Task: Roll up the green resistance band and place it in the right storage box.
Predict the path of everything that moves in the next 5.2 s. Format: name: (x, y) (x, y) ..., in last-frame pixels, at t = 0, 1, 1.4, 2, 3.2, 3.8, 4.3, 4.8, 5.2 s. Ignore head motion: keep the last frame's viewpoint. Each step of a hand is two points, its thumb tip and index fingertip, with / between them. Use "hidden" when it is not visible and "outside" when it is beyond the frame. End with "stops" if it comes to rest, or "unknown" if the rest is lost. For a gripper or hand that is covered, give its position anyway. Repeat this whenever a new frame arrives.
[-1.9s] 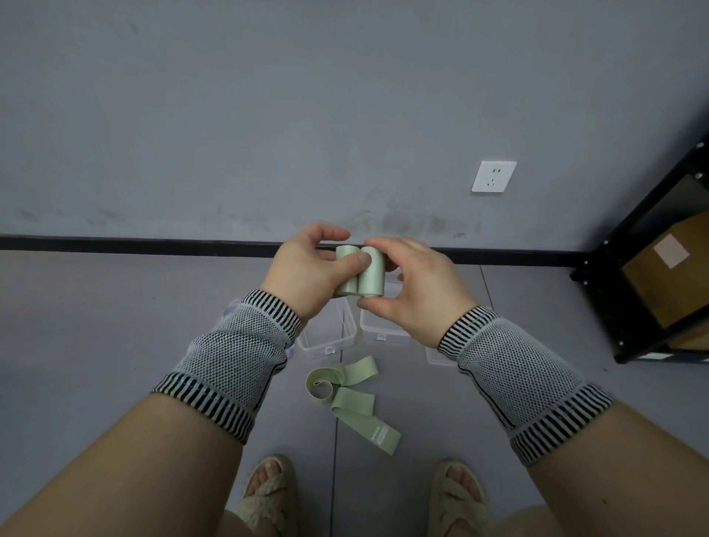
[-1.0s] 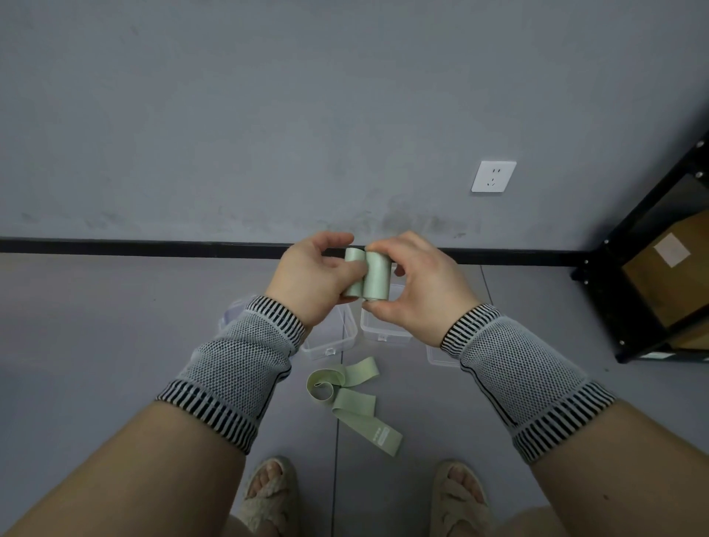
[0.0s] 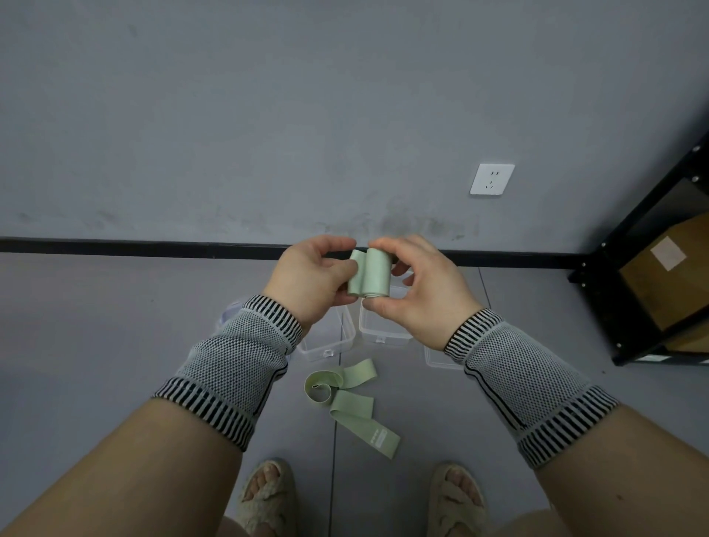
green resistance band: (372, 272) (372, 249) (381, 247) (405, 249) (399, 304) (396, 316) (375, 308) stops
clear plastic storage box: (381, 322) (381, 322) (381, 322) (381, 322) (388, 302) (390, 326) stops
left hand: (354, 265)/(358, 246) (364, 255)/(363, 235) (369, 255)/(366, 240) (395, 253)/(388, 246) (367, 329)/(368, 328) (379, 353)/(376, 347) (368, 321)/(364, 298) stops
right hand: (361, 301)/(364, 243) (383, 258)/(383, 250) (393, 251)/(398, 239) (414, 248)/(418, 240) (405, 302)/(407, 303) (402, 316)/(406, 315) (379, 305)/(380, 310) (377, 303)/(379, 308) (372, 309)/(380, 309)

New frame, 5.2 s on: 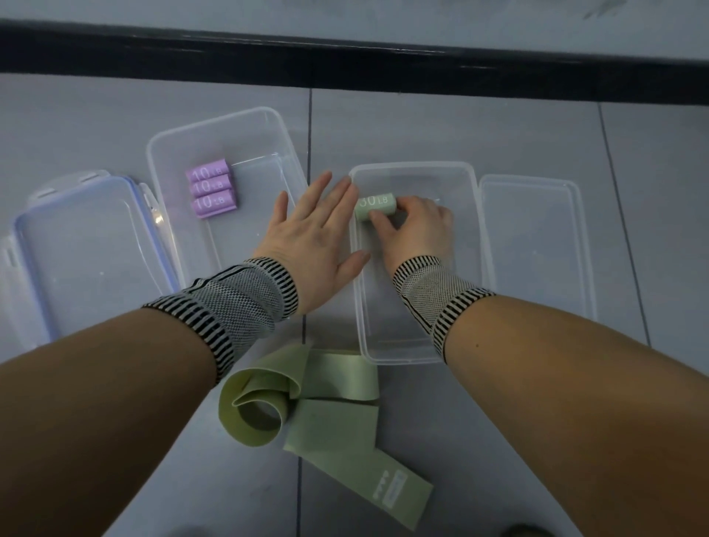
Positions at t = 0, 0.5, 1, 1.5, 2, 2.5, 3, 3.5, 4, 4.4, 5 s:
green resistance band: (376, 206) (376, 208) (377, 205) (376, 204) (376, 203) (378, 202) (378, 203) (379, 202) (396, 194) stops
left hand: (366, 247)/(351, 180) (366, 248)/(351, 180) (366, 247)/(352, 181) (366, 247)/(352, 180) (364, 246)/(351, 180) (364, 247)/(350, 179) (365, 247)/(350, 180) (364, 247)/(349, 180) (363, 244)/(348, 179) (378, 318)/(361, 238) (388, 278)/(375, 203)
right hand: (375, 207)/(391, 203) (375, 215)/(393, 206) (374, 209)/(394, 206) (370, 209)/(395, 207) (370, 209)/(398, 203) (384, 201)/(398, 199) (388, 199)/(397, 210) (381, 204)/(402, 197) (373, 224)/(402, 190) (403, 330)/(419, 259) (417, 286)/(436, 223)

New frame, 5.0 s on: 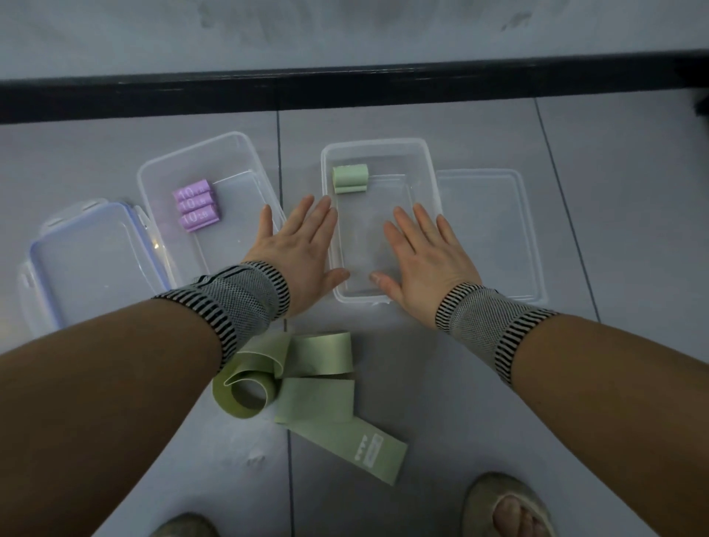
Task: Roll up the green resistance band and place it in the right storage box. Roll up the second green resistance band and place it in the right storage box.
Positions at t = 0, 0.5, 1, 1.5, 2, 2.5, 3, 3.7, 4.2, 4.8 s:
green resistance band: (336, 424) (336, 424) (336, 424) (332, 424) (330, 408) (330, 407) (345, 418) (346, 429) (344, 412) (267, 458)
left hand: (348, 265)/(332, 203) (314, 358)/(311, 288) (279, 442)/(286, 385) (301, 427)/(307, 378) (297, 345)/(300, 331) (312, 433)/(328, 402) (333, 421)/(349, 383) (343, 437)/(351, 390) (357, 452)/(352, 388) (236, 374)/(268, 311)
right hand: (373, 270)/(388, 215) (372, 350)/(367, 302) (344, 416)/(345, 372) (344, 415)/(346, 383) (313, 346)/(327, 322) (367, 463)/(361, 435) (375, 445)/(368, 431) (373, 462)/(355, 420) (364, 435)/(361, 420) (298, 378)/(312, 351)

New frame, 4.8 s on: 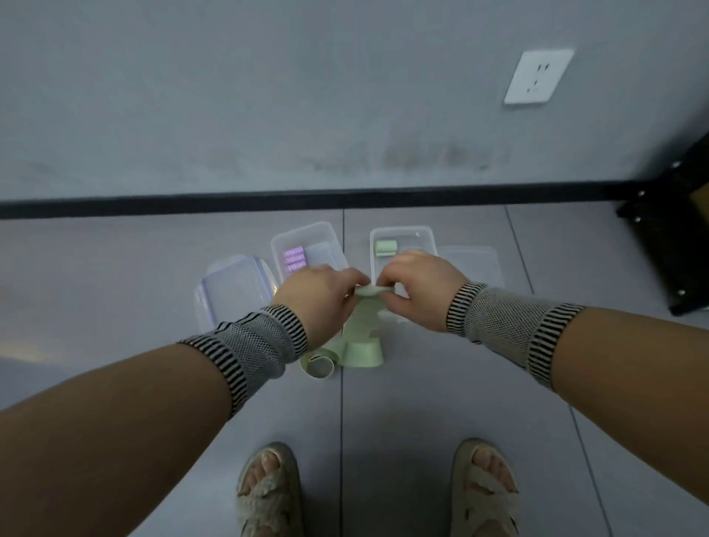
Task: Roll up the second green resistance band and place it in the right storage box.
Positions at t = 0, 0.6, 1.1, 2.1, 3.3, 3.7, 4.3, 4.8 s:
green resistance band: (363, 321) (374, 345) (387, 371) (378, 293) (380, 340) (379, 322) (375, 342) (372, 314)
left hand: (361, 288)/(365, 278) (361, 248)/(367, 224) (348, 251)/(351, 256) (354, 210)/(364, 214) (374, 217)/(379, 223) (372, 206)/(373, 207) (364, 229)/(366, 204) (380, 209)/(372, 208)
right hand: (376, 290)/(378, 290) (399, 230)/(383, 215) (391, 246)/(377, 231) (387, 204)/(388, 200) (403, 209)/(384, 214) (396, 194)/(396, 217) (376, 221)/(382, 211) (380, 206)/(387, 202)

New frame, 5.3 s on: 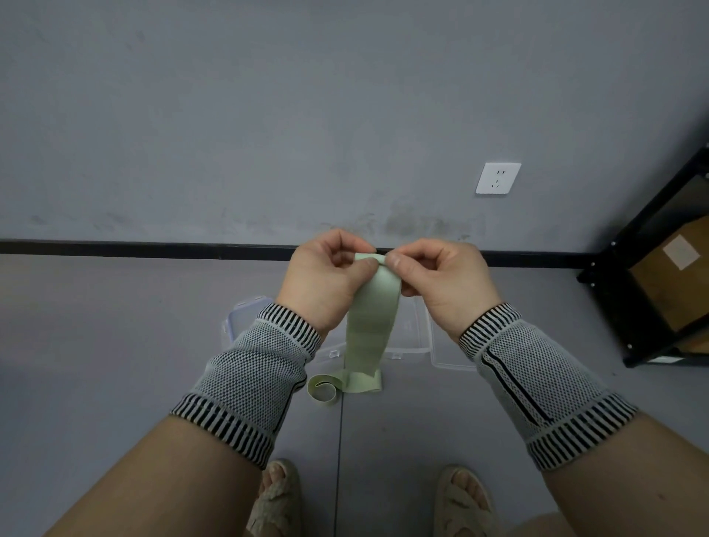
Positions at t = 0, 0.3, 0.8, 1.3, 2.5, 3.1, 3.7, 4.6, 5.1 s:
green resistance band: (371, 313) (389, 313) (382, 298) (378, 313) (383, 297) (376, 290) (355, 297) (384, 276) (383, 278)
left hand: (374, 261)/(372, 255) (375, 265)/(371, 258) (370, 262)/(364, 254) (364, 243)/(374, 244) (371, 262)/(381, 256) (371, 259)/(380, 247) (364, 257)/(362, 259) (412, 298)/(388, 243) (411, 300)/(388, 252)
right hand: (386, 257)/(385, 260) (385, 259)/(386, 256) (379, 258)/(382, 247) (399, 248)/(401, 243) (400, 251)/(412, 253) (392, 259)/(407, 256) (374, 272)/(383, 267) (389, 268)/(410, 261) (385, 275)/(408, 266)

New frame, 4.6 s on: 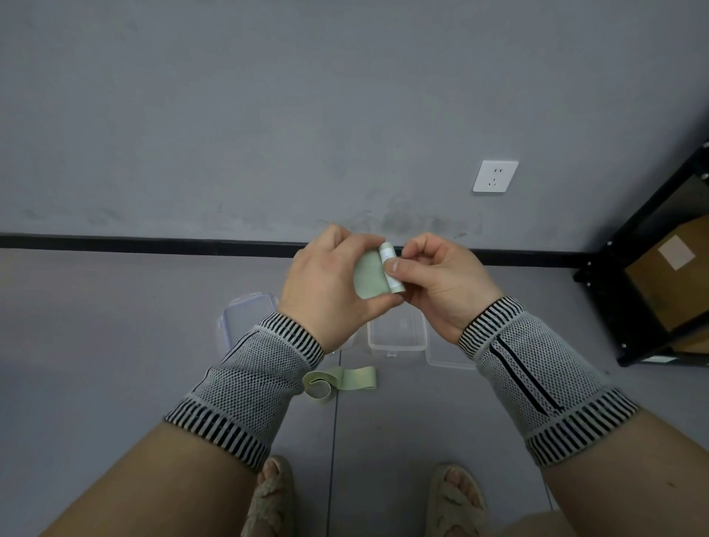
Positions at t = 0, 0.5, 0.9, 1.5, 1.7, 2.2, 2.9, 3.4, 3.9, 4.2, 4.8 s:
green resistance band: (377, 273) (376, 275) (371, 273) (370, 270) (373, 273) (377, 275) (374, 271) (377, 271) (374, 270) (375, 271) (364, 291)
left hand: (405, 295)/(382, 239) (404, 297)/(381, 249) (397, 291)/(377, 246) (399, 290)/(374, 245) (395, 290)/(376, 250) (400, 301)/(382, 245) (399, 290)/(381, 248) (407, 296)/(386, 241) (395, 290)/(375, 246) (391, 295)/(368, 252) (357, 265)/(354, 274)
right hand: (382, 265)/(403, 258) (377, 272)/(400, 263) (382, 269)/(369, 265) (369, 270)/(377, 255) (377, 261)/(366, 263) (384, 267)/(383, 266) (380, 258)/(371, 261) (382, 266)/(375, 268) (388, 265)/(376, 264) (388, 264)/(372, 263) (378, 277)/(366, 275)

